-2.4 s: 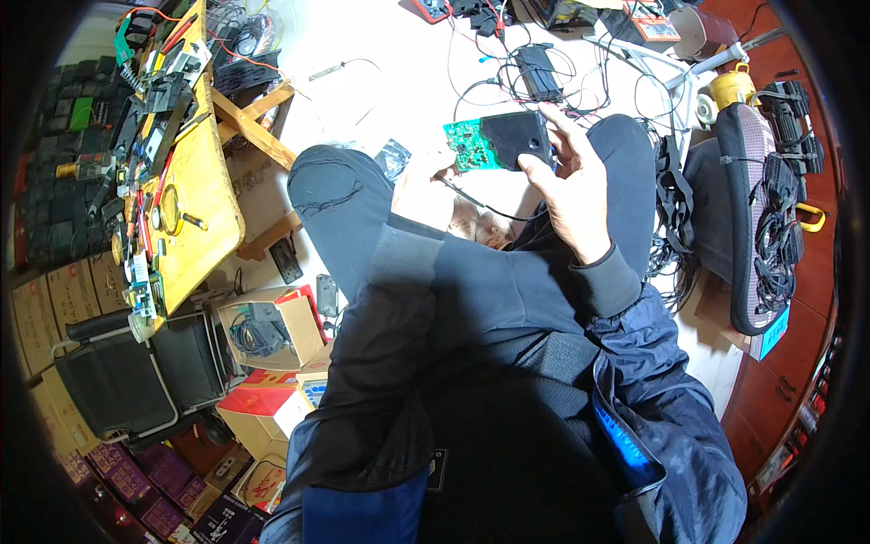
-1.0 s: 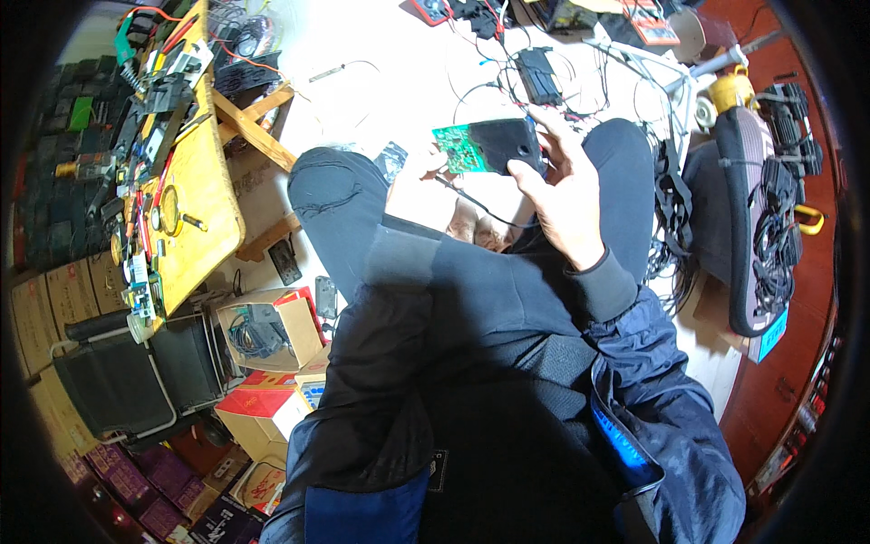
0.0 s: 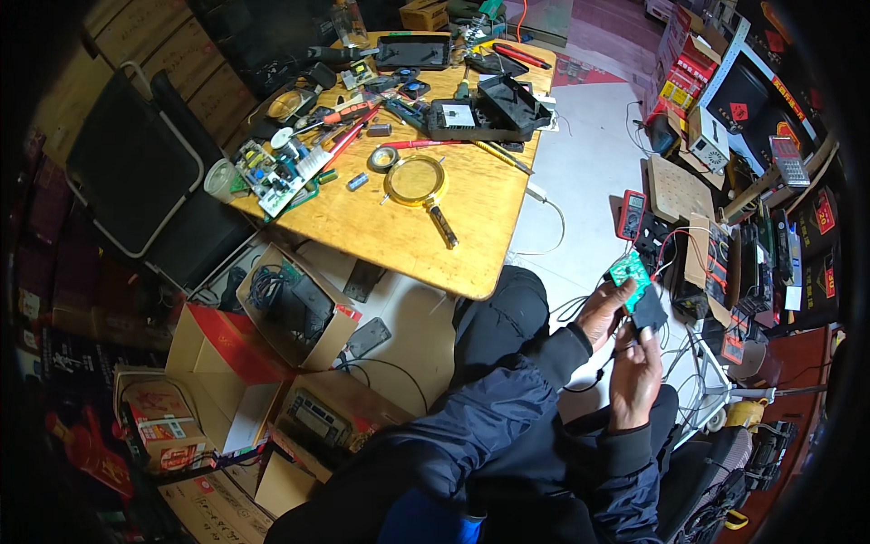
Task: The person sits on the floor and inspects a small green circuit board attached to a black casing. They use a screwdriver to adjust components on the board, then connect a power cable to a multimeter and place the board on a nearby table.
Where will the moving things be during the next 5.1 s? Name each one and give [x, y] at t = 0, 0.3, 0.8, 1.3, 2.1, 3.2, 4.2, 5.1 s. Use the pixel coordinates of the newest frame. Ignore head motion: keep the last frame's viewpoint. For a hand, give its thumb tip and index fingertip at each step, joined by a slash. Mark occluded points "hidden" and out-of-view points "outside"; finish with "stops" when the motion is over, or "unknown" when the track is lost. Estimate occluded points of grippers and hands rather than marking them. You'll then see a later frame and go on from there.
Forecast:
green circuit board with black casing: [638, 291] [599, 293] [590, 316] [611, 313] [607, 292] [644, 378] [659, 390] [654, 389]
green and yellow screwdriver: [462, 88] [462, 88] [462, 88] [459, 70] [454, 38] [691, 416] [693, 413] [689, 408]
left hand: [629, 282]/[642, 275] [581, 252]/[605, 263] [572, 255]/[597, 265] [589, 267]/[603, 273] [586, 260]/[604, 264] [652, 328]/[667, 362] [672, 340]/[689, 370] [667, 342]/[682, 369]
right hand: [653, 331]/[645, 317] [656, 318]/[658, 304] [483, 205]/[484, 190] [445, 89]/[464, 93] [446, 51]/[462, 44] [675, 405]/[671, 404] [686, 381]/[684, 386] [682, 378]/[683, 379]

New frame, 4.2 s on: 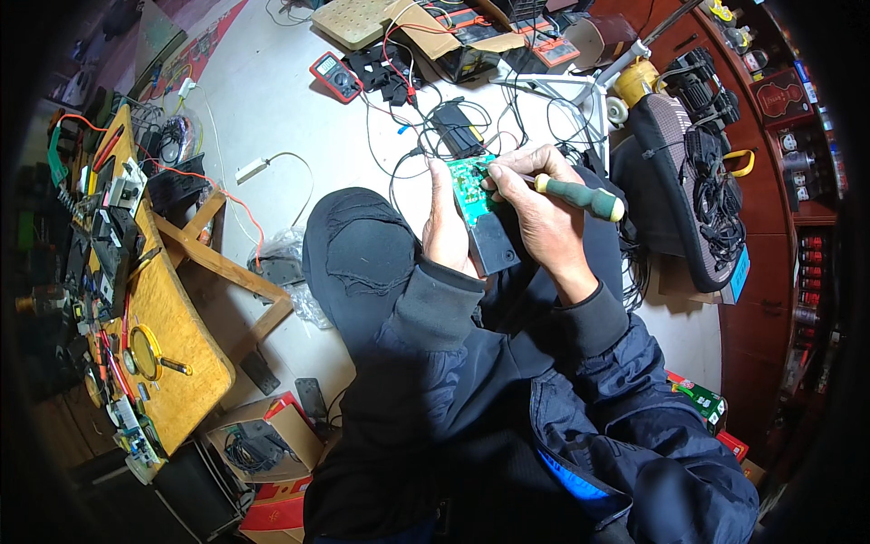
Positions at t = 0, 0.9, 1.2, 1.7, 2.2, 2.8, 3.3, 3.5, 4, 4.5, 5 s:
green and yellow screwdriver: [555, 188] [541, 191] [535, 193] [533, 197] [546, 175] [546, 171] [544, 171] [539, 175] [532, 179] [528, 182] [526, 185]
left hand: [427, 160]/[493, 153] [429, 164]/[488, 157] [428, 168]/[483, 158] [428, 171]/[473, 162] [421, 165]/[479, 157] [427, 163]/[484, 163] [430, 163]/[482, 161] stops
right hand: [498, 173]/[505, 176] [490, 176]/[494, 173] [484, 178]/[492, 175] [481, 180]/[490, 175] [491, 166]/[494, 164] [492, 167]/[494, 161] [488, 170]/[491, 169] [487, 174]/[483, 171] [483, 173]/[480, 170] [477, 174]/[479, 170] [475, 179]/[479, 174]

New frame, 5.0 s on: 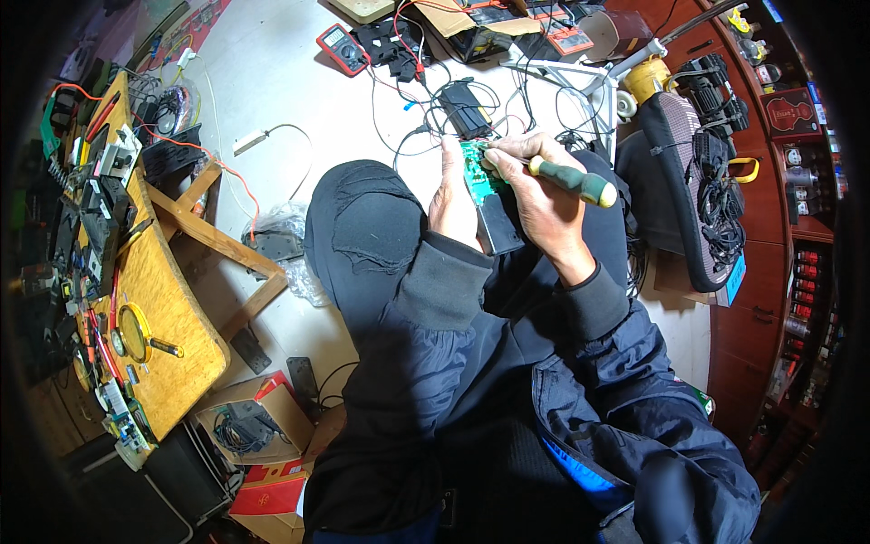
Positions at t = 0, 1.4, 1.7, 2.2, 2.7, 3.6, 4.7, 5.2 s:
green circuit board with black casing: [491, 196] [494, 190] [501, 184] [513, 172] [524, 171] [494, 178] [510, 187] [509, 188]
green and yellow screwdriver: [546, 169] [576, 155] [584, 161] [612, 166] [630, 172] [609, 186] [582, 214] [579, 214]
left hand: [442, 140]/[496, 138] [443, 130]/[516, 129] [451, 130]/[519, 122] [481, 155]/[512, 113] [513, 191]/[508, 119] [458, 176]/[487, 124] [506, 202]/[515, 145] [504, 198]/[515, 148]
right hand: [496, 158]/[500, 153] [518, 146]/[519, 140] [524, 146]/[526, 136] [553, 153]/[556, 143] [576, 164]/[582, 162] [548, 169]/[550, 158] [524, 196]/[526, 187] [523, 196]/[525, 191]

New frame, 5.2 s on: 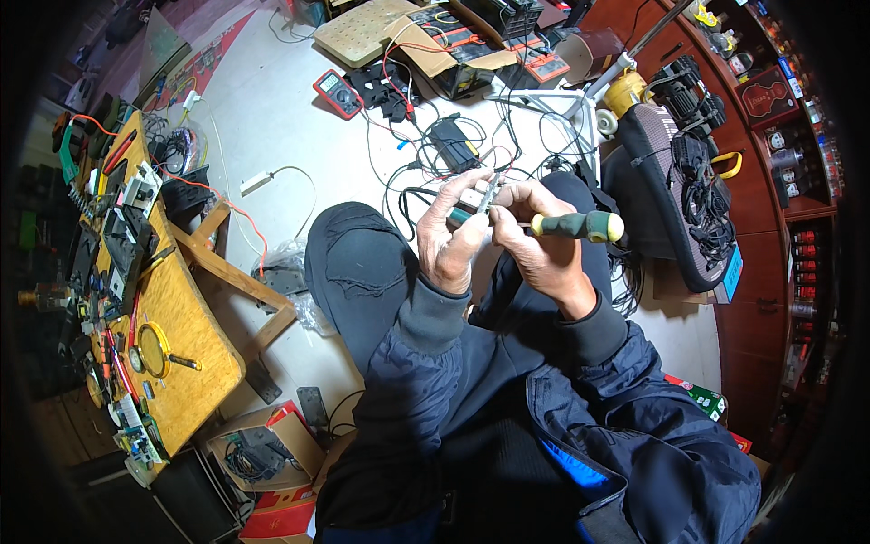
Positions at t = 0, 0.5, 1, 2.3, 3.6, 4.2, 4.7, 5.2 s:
green circuit board with black casing: [481, 209] [479, 204] [482, 205] [463, 207] [450, 202] [480, 219] [494, 214] [498, 206]
green and yellow screwdriver: [546, 226] [548, 219] [546, 223] [564, 215] [506, 194] [546, 182] [538, 189] [535, 190]
left hand: [477, 219]/[485, 175] [467, 213]/[480, 167] [473, 214]/[483, 169] [421, 204]/[449, 158] [390, 175]/[458, 157] [426, 171]/[473, 161] [485, 197]/[488, 165] [500, 210]/[489, 163]
right hand: [494, 215]/[497, 211] [493, 211]/[490, 204] [494, 213]/[494, 205] [505, 198]/[501, 191] [490, 217]/[489, 191] [512, 193]/[508, 186] [510, 204]/[505, 186] [510, 210]/[507, 191]

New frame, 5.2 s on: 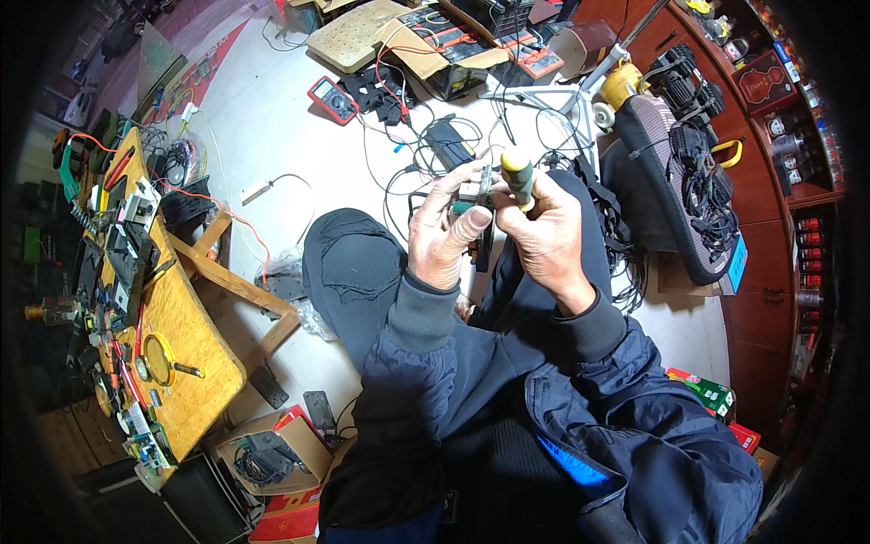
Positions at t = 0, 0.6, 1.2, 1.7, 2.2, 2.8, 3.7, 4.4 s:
green circuit board with black casing: [485, 208] [458, 220] [440, 212] [439, 210] [436, 213] [333, 225] [306, 211] [298, 229]
green and yellow screwdriver: [522, 190] [560, 160] [523, 179] [497, 192] [497, 205] [410, 157] [159, 330] [159, 330]
left hand: [486, 213]/[476, 165] [386, 178]/[453, 162] [377, 181]/[437, 167] [371, 183]/[436, 167] [357, 190]/[412, 154] [352, 236]/[351, 212] [342, 233]/[335, 219] [294, 246]/[317, 209]
right hand: [499, 212]/[495, 192] [531, 172]/[513, 174] [501, 191]/[493, 195] [476, 209]/[474, 204] [474, 224]/[481, 212] [398, 174]/[402, 180] [181, 321]/[157, 313] [407, 285]/[383, 231]

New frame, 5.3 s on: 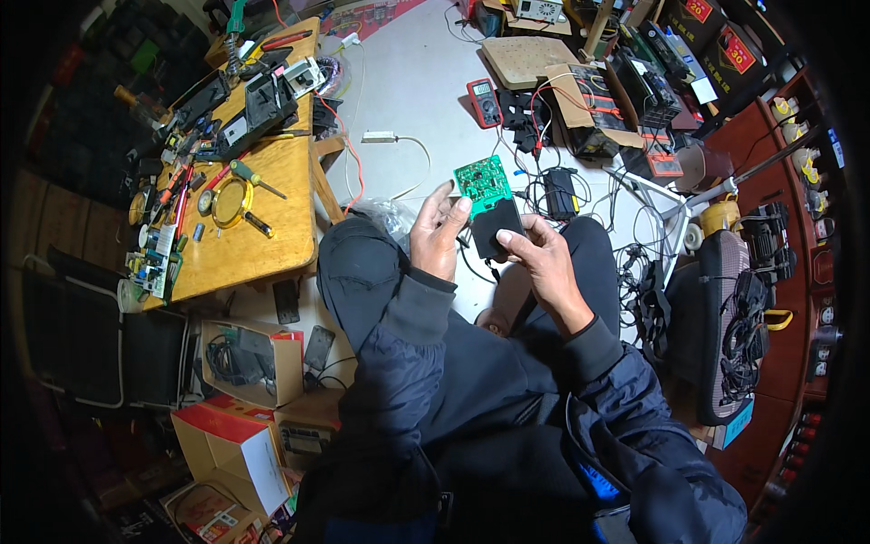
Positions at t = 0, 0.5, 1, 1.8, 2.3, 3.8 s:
green circuit board with black casing: [489, 207] [493, 221] [495, 228] [496, 228] [478, 228] [442, 205]
left hand: [464, 200]/[460, 183] [450, 199]/[453, 186] [453, 208]/[460, 193] [466, 216]/[462, 194] [449, 207]/[455, 190] [436, 213]/[460, 208]
right hand: [504, 234]/[504, 231] [527, 228]/[512, 238] [521, 240]/[517, 248] [492, 269]/[517, 247] [479, 277]/[502, 244] [465, 258]/[464, 217]

